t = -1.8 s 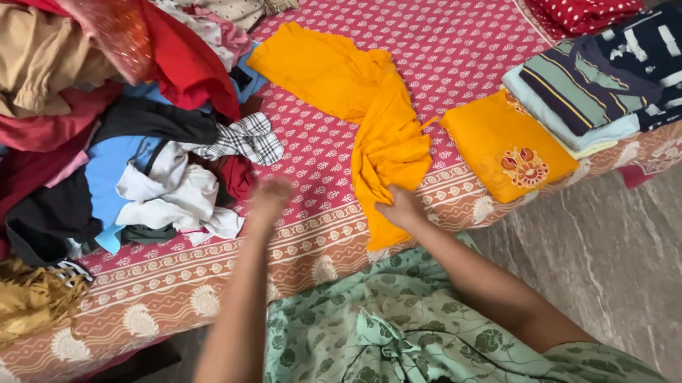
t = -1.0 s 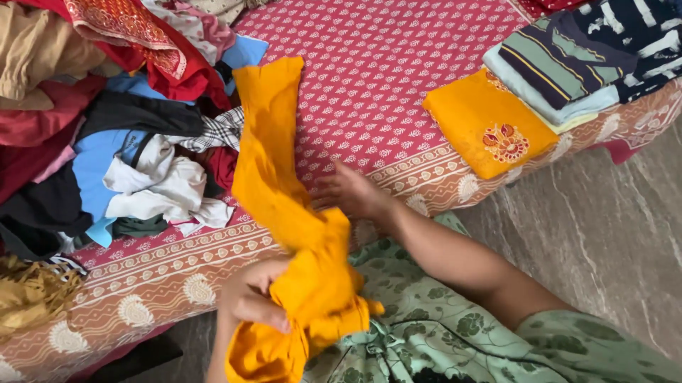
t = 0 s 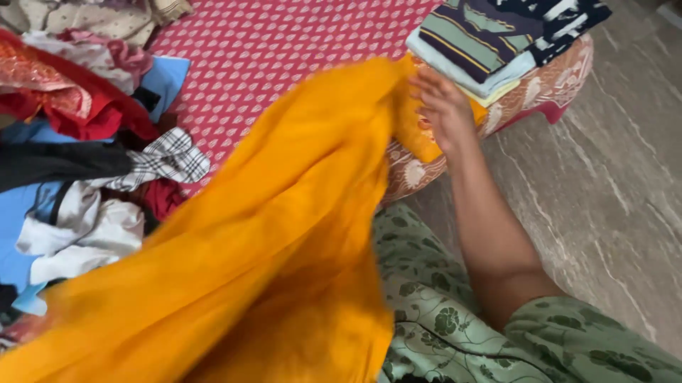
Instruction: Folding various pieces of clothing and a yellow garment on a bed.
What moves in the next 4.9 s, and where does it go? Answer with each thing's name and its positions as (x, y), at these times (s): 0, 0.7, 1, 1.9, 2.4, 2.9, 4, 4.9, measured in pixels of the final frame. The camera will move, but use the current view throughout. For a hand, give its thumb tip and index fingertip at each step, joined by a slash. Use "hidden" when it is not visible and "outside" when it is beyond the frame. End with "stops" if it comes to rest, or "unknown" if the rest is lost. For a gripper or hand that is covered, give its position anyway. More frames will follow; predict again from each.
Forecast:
yellow trousers: (266, 245) (338, 187) (301, 192) (319, 160) (316, 161) (296, 182) (296, 146) (170, 193)
folded yellow embroidered garment: (424, 117) (429, 106) (430, 97) outside outside outside outside hidden
left hand: (297, 303)/(323, 291) (342, 170)/(345, 148) (345, 153)/(328, 141) (365, 174)/(324, 157) (365, 170)/(324, 155) (329, 138)/(318, 134) (208, 165)/(153, 153) (6, 205)/outside
right hand: (424, 95)/(423, 71) (446, 121)/(447, 118) (436, 113)/(453, 102) unknown

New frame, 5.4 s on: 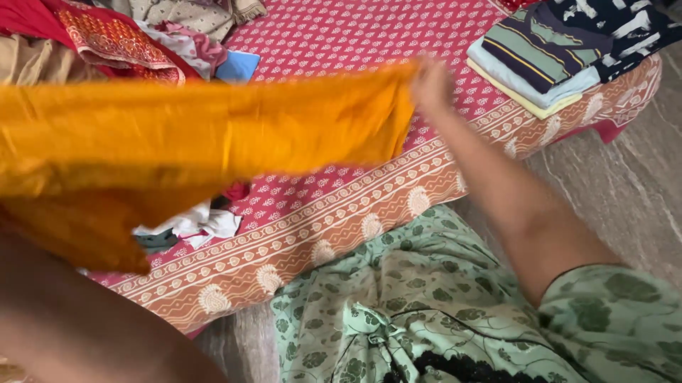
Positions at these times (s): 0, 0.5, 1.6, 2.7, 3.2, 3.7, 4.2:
yellow trousers: (197, 138) (264, 142) (276, 182) (255, 216) (272, 208) (264, 215) (276, 209)
right hand: (421, 64)/(415, 62) (445, 120)/(449, 104) (463, 77)/(487, 55) (447, 142)/(492, 133) (468, 140)/(479, 116) (440, 178)/(454, 125) (429, 178)/(433, 144)

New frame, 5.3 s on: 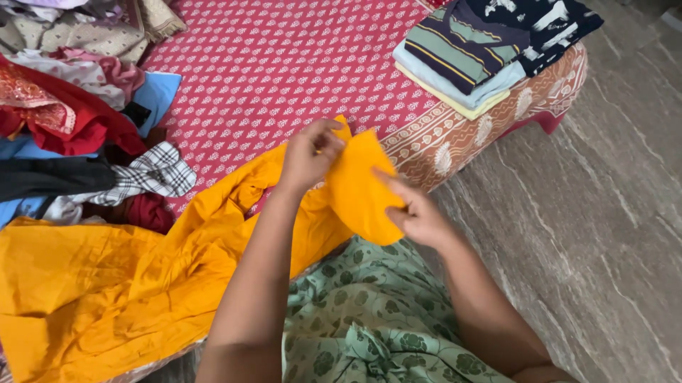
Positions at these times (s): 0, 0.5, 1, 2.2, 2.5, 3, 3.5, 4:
yellow trousers: (197, 261) (215, 237) (204, 249) (219, 255) (188, 179) (209, 259) (216, 253) (211, 245)
left hand: (337, 144)/(339, 128) (317, 146)/(305, 129) (318, 143)/(318, 144) (243, 288)/(239, 267) (3, 289)/outside (178, 330)/(175, 306) (210, 239)/(203, 226) (217, 232)/(214, 225)
right hand: (389, 213)/(370, 174) (415, 196)/(404, 162) (433, 183)/(436, 150) (489, 76)/(471, 61) (439, 61)/(416, 29) (396, 179)/(383, 156) (413, 177)/(395, 160) (400, 170)/(385, 155)

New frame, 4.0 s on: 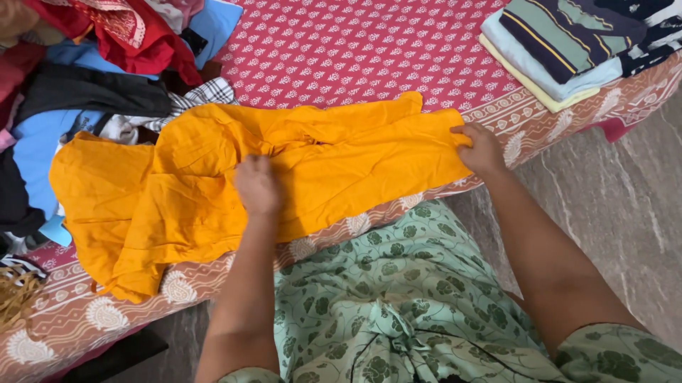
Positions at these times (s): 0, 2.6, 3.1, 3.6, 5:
yellow trousers: (261, 183) (290, 153) (293, 159) (191, 130) (263, 160)
left hand: (269, 171)/(267, 163) (194, 157)/(188, 146) (135, 144)/(130, 139) outside (22, 228)/(20, 196)

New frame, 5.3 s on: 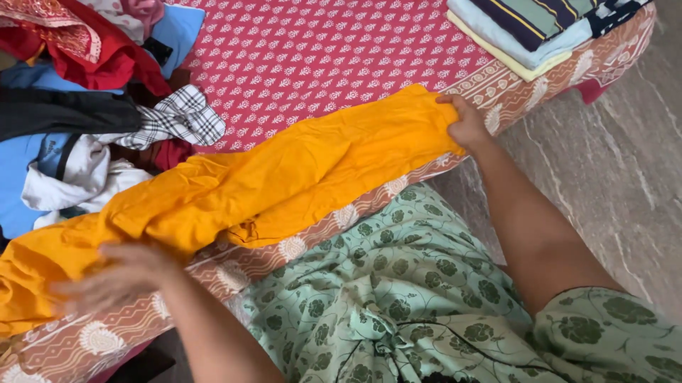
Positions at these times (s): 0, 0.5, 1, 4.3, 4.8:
yellow trousers: (245, 191) (242, 200) (245, 199) (271, 145) (238, 112)
left hand: (114, 246)/(78, 284) (337, 187)/(334, 174) (335, 223)/(342, 199) (302, 181)/(293, 172) (94, 114)/(96, 112)
right hand: (450, 131)/(436, 104) (444, 125)/(430, 96) (439, 137)/(420, 102) unknown

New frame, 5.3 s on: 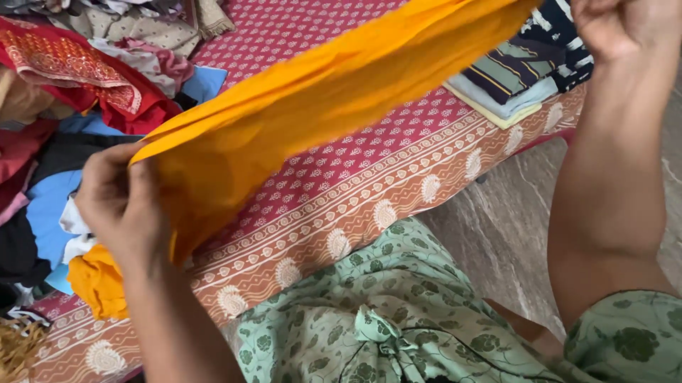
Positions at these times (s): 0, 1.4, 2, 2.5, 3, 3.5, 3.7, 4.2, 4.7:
yellow trousers: (256, 122) (297, 208) (282, 215) (293, 215) (297, 204) (298, 201) (295, 206) stops
left hand: (147, 157)/(147, 153) (246, 165)/(239, 168) (333, 201)/(319, 181) (327, 199)/(296, 178) (328, 196)/(297, 176) (326, 195)/(295, 175) (324, 196)/(294, 177) (355, 211)/(334, 179) (357, 215)/(332, 184)

